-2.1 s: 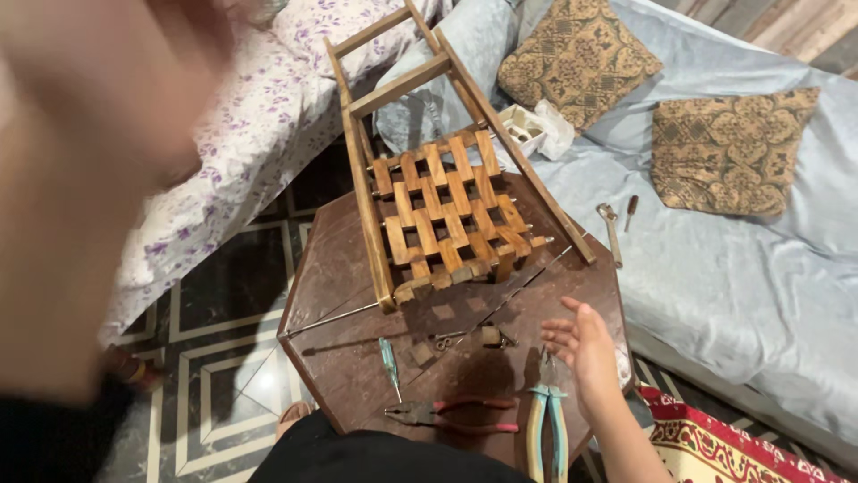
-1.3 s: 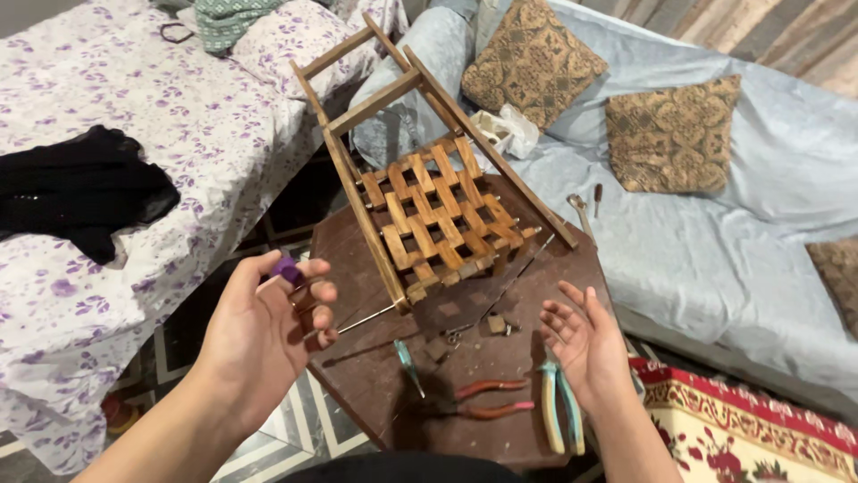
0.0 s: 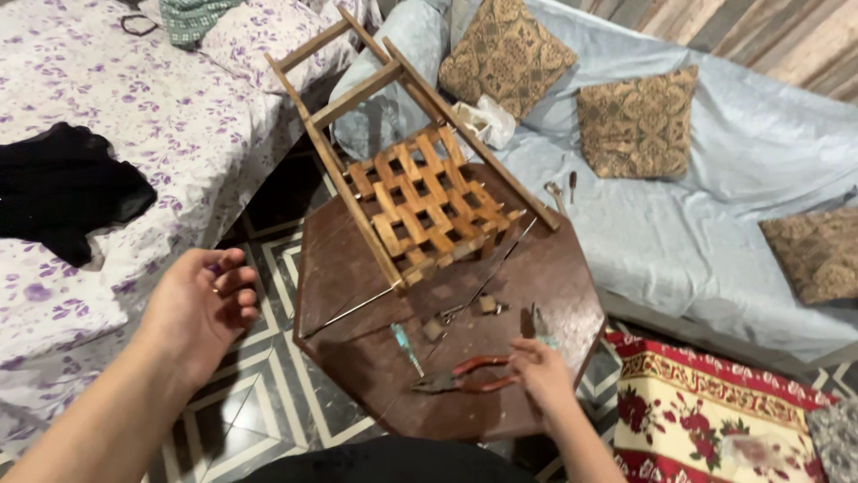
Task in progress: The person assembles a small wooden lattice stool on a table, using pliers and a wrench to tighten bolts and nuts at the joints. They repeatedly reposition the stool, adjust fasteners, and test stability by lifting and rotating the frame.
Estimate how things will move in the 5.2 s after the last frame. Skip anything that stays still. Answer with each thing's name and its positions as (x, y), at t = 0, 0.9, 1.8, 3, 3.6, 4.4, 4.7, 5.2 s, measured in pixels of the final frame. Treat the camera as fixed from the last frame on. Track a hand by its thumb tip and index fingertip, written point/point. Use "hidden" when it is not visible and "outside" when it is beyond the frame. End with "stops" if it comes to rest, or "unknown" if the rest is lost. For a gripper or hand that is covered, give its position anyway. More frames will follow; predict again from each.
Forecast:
wooden lattice folding stool: (418, 185) (418, 185) (429, 179) (432, 190) (439, 188) stops
long metal rod: (351, 310) (346, 302) (329, 307) (355, 310) (357, 307) stops
small wooden block: (487, 305) (511, 234) hidden (511, 270) (525, 248) (512, 239) (504, 245) (501, 247)
left hand: (217, 254)/(234, 263) (356, 301)/(394, 301) (365, 323)/(344, 296) (379, 317)/(363, 303) (372, 299)/(362, 304) (361, 290)/(370, 301) (360, 290)/(371, 301) (369, 293)/(371, 304)
right hand: (511, 356)/(509, 341) (541, 239)/(525, 232) (490, 234)/(481, 228) (512, 243)/(501, 250) (543, 251)/(540, 228) (527, 236)/(519, 224) (524, 242)/(513, 230) (508, 232)/(506, 246)

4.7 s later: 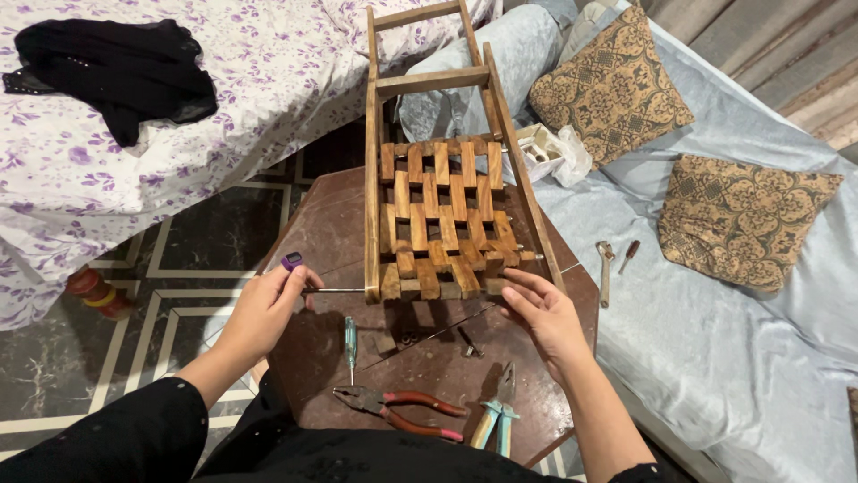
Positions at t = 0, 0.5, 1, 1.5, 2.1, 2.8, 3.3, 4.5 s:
left hand: (303, 270)/(315, 287) (313, 277)/(316, 290) (312, 278)/(317, 289) (306, 269)/(313, 288) (312, 270)/(312, 284) (318, 280)/(310, 286) (343, 272)/(337, 276) (331, 249)/(337, 266)
right hand: (509, 290)/(505, 272) (500, 272)/(494, 287) (503, 275)/(491, 273) (449, 368)/(441, 357) (495, 290)/(503, 273) (510, 267)/(498, 259) (517, 267)/(492, 259) (481, 335)/(472, 328)

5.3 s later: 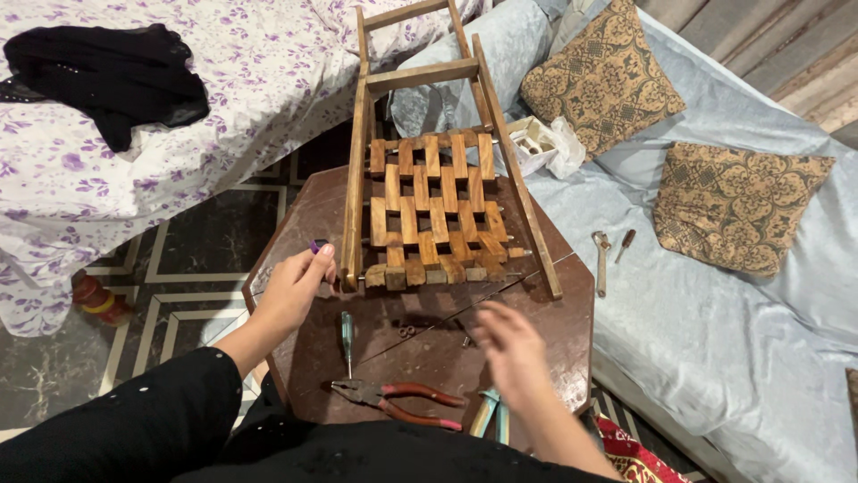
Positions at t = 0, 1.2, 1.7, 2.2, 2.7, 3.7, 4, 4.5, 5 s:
left hand: (327, 250)/(328, 282) (328, 254)/(328, 284) (338, 255)/(340, 278) (341, 256)/(342, 272) (343, 260)/(334, 277) (335, 254)/(326, 248) (333, 229)/(316, 222) (295, 199)/(345, 232) (370, 252)/(380, 272)
right hand: (487, 318)/(484, 306) (538, 268)/(535, 276) (525, 271)/(516, 267) (523, 282)/(524, 264) (528, 279)/(518, 284) (517, 249)/(528, 266) (513, 253)/(519, 271) (531, 249)/(535, 273) (522, 278)/(523, 304)

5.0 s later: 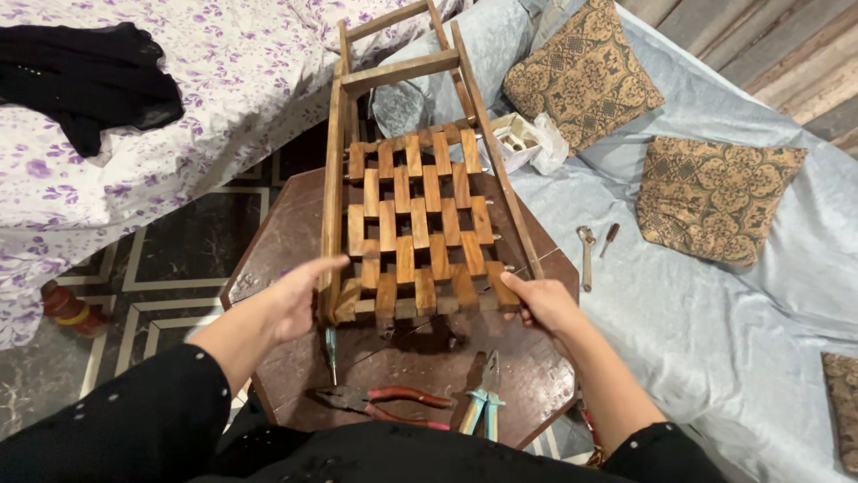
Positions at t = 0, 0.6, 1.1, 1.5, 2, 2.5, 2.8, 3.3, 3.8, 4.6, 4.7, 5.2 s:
wooden lattice folding stool: (417, 201) (413, 204) (415, 205) (414, 204) (415, 202) (414, 205) (414, 206) (390, 211) (409, 223) (406, 218) stops
left hand: (351, 256)/(362, 275) (357, 281)/(336, 285) (358, 286)/(335, 285) (355, 283)/(334, 282) (359, 281)/(339, 278) (366, 290)/(345, 294) (366, 294)/(342, 300) (343, 309)/(317, 306) (357, 327)/(329, 323) (351, 329)/(324, 301) (356, 328)/(330, 302) (365, 331)/(337, 312)
right hand: (505, 277)/(507, 303) (551, 279)/(539, 288) (529, 321)/(536, 304) (532, 301)/(526, 305) (556, 287)/(544, 293) (557, 280)/(550, 288) (537, 266)/(534, 289) (501, 259)/(509, 294) (544, 308)/(534, 339) (523, 274)/(519, 302) (522, 272)/(517, 298) (525, 277)/(510, 300)

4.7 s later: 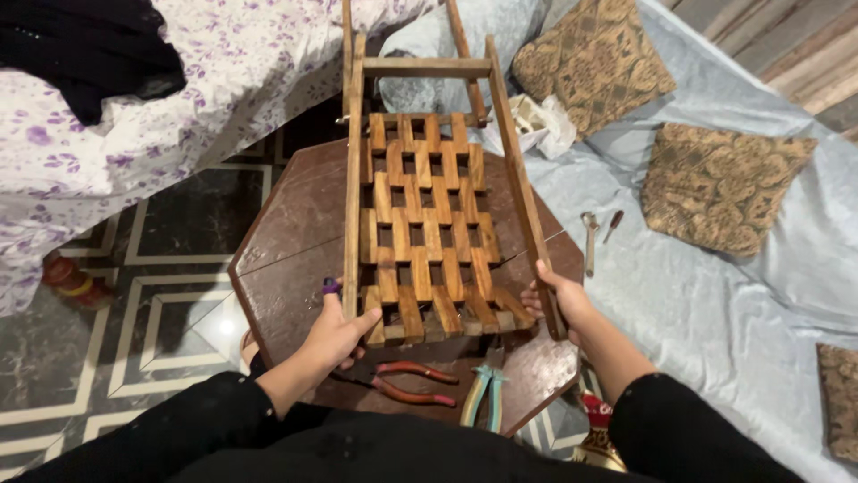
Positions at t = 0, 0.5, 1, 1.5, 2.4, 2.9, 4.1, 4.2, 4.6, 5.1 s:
left hand: (376, 311)/(349, 284) (385, 313)/(356, 294) (408, 320)/(360, 256) (528, 343)/(524, 309) (538, 335)/(530, 301) (536, 320)/(523, 263) (321, 247)/(353, 255) (323, 251)/(351, 259) (339, 263)/(369, 273) (331, 247)/(360, 255)
right hand: (538, 260)/(531, 285) (541, 265)/(524, 288) (550, 256)/(529, 283) (556, 250)/(531, 282) (552, 246)/(528, 266) (552, 264)/(520, 274) (564, 297)/(547, 287) (558, 299)/(544, 289) (556, 296)/(543, 288) (569, 284)/(556, 278)

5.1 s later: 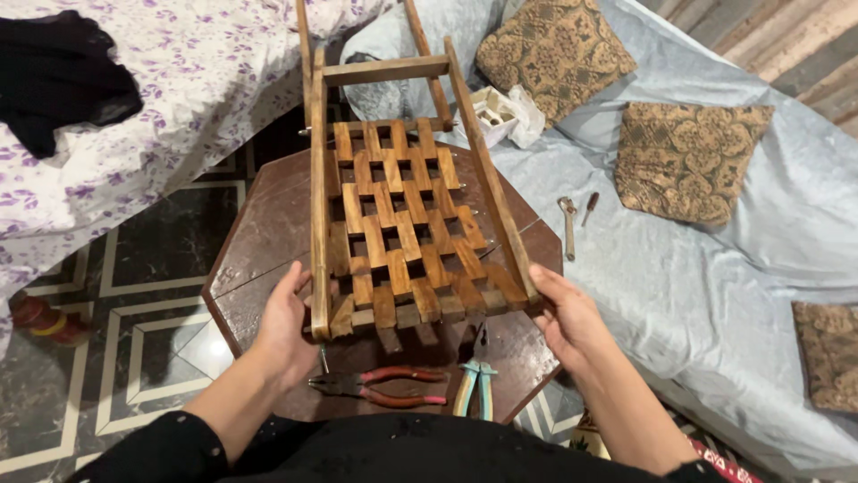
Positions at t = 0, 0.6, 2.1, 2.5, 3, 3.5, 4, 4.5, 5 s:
wooden lattice folding stool: (401, 201) (399, 183) (411, 252) (407, 248) (404, 250) (404, 247) (410, 248) stops
left hand: (295, 259)/(329, 264) (262, 224)/(316, 219) (361, 297)/(343, 308) (328, 235)/(324, 248) (339, 246)/(336, 246) (290, 281)/(312, 274) (308, 312)/(316, 304) (314, 302)/(321, 295) (314, 305)/(320, 299)
right hand: (542, 268)/(530, 264) (587, 242)/(567, 220) (693, 300)/(665, 258) (566, 253)/(563, 226) (517, 278)/(514, 266) (513, 279)/(515, 275) (532, 291)/(521, 281) (529, 279)/(520, 273) (529, 281)/(520, 276)

